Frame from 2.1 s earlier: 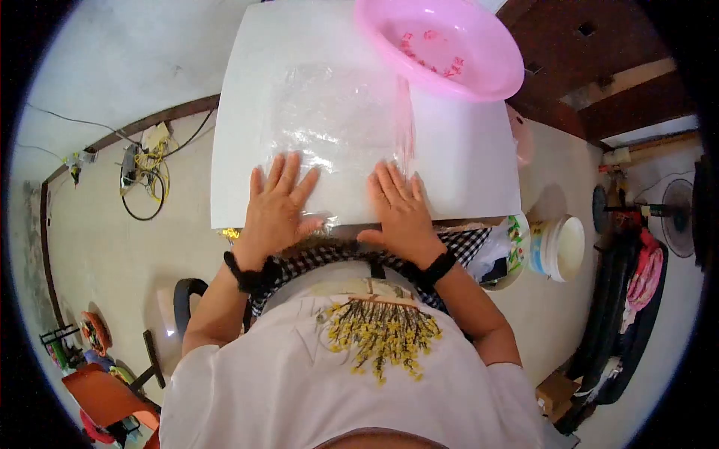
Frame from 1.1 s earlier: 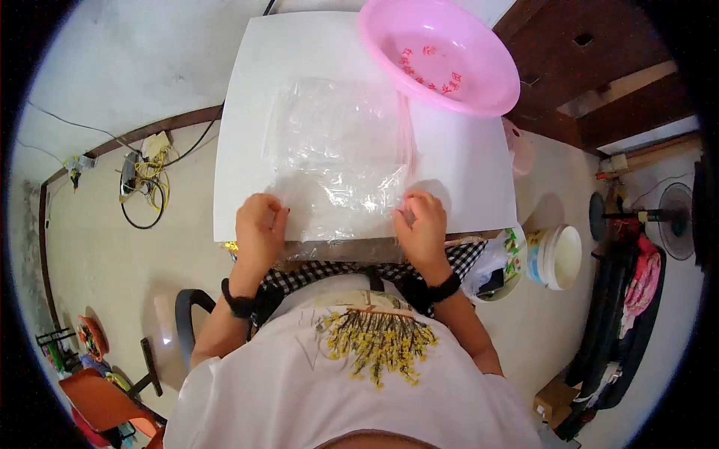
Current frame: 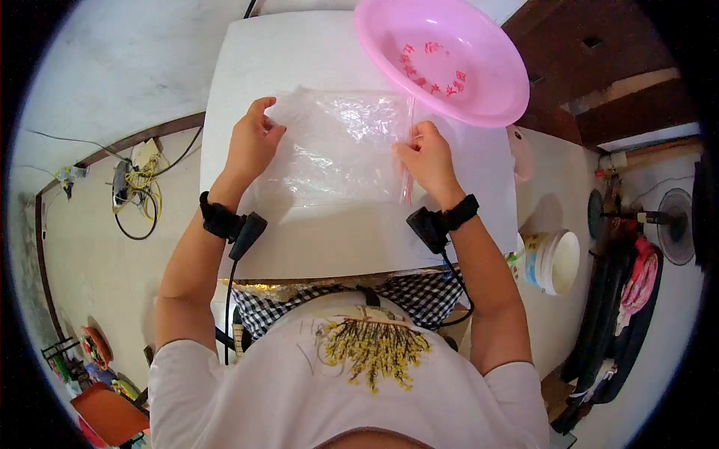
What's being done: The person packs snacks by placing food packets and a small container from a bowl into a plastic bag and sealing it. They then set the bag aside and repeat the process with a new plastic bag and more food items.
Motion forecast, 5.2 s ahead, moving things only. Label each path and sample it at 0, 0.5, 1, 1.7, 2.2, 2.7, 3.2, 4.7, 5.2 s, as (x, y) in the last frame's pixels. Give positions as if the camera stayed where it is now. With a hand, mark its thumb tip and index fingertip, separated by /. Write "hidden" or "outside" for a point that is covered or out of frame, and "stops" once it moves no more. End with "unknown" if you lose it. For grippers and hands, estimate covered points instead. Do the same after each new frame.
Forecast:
clear zip bag with red seal: hidden hidden hidden hidden hidden hidden (494, 273) (556, 273) (533, 248)
left hand: (279, 127)/(273, 100) (279, 135)/(278, 110) (279, 140)/(275, 113) (330, 188)/(324, 129) (328, 184)/(325, 129) (328, 166)/(352, 124) (359, 174)/(369, 131) (386, 184)/(409, 145) (511, 242)/(511, 179)
right hand: (396, 146)/(409, 138) (398, 148)/(415, 137) (395, 154)/(388, 133) (386, 194)/(391, 132) (392, 213)/(387, 181) (548, 262)/(554, 255) (496, 272)/(498, 273) (576, 295)/(573, 293) (597, 270)/(592, 268)

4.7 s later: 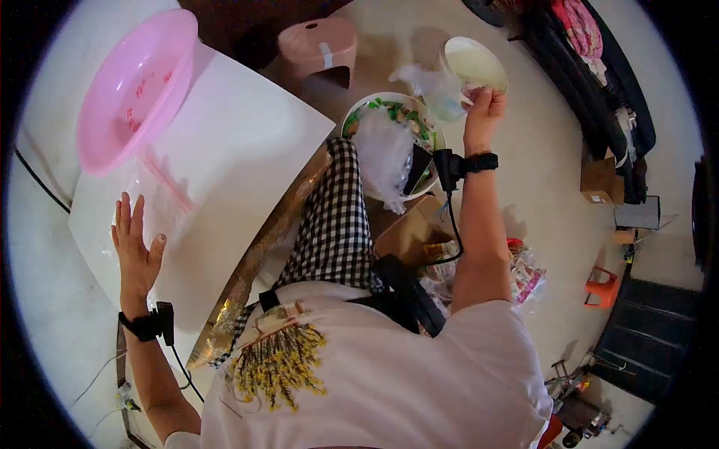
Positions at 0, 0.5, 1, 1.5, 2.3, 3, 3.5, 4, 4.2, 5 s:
clear zip bag with red seal: (435, 90) (267, 136) (184, 234) (188, 247) (135, 235) (137, 232) (152, 212) stops
left hand: (158, 231)/(139, 197) (176, 197)/(145, 152) (131, 270)/(131, 263) (135, 310)/(123, 296) (91, 259)/(93, 259) (158, 254)/(130, 224) (161, 254)/(135, 220) (146, 250)/(137, 212) (152, 248)/(137, 212) (150, 255)/(133, 217)
right hand: (484, 87)/(479, 88) (360, 45)/(350, 54) (210, 131)/(214, 135) (201, 192)/(204, 197) (149, 182)/(160, 183) (162, 232)/(138, 201) (212, 37)/(215, 49) (323, 48)/(323, 49) (306, 82)/(307, 81) (305, 103)/(309, 97)

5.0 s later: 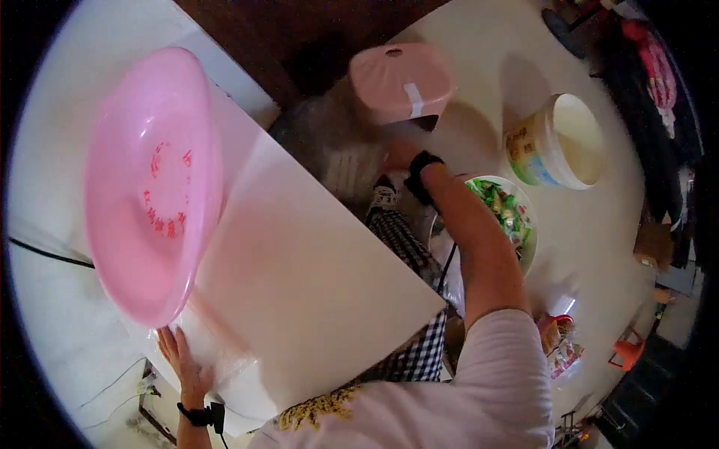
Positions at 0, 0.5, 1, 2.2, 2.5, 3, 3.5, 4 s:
clear zip bag with red seal: hidden (495, 175) (205, 430) (214, 435) (211, 426) (193, 406) (169, 383) (176, 367)
left hand: (202, 360)/(177, 328) (205, 355)/(175, 329) (195, 425)/(178, 390) (185, 435)/(171, 416) (165, 418)/(169, 410) (181, 416)/(186, 403) (155, 395)/(158, 389) (184, 381)/(159, 367)
right hand: (383, 169)/(388, 159) (588, 170)/(577, 134) outside (198, 421)/(207, 421) (208, 414)/(210, 407) (219, 412)/(220, 405) (171, 364)/(182, 363) (182, 349)/(174, 334)

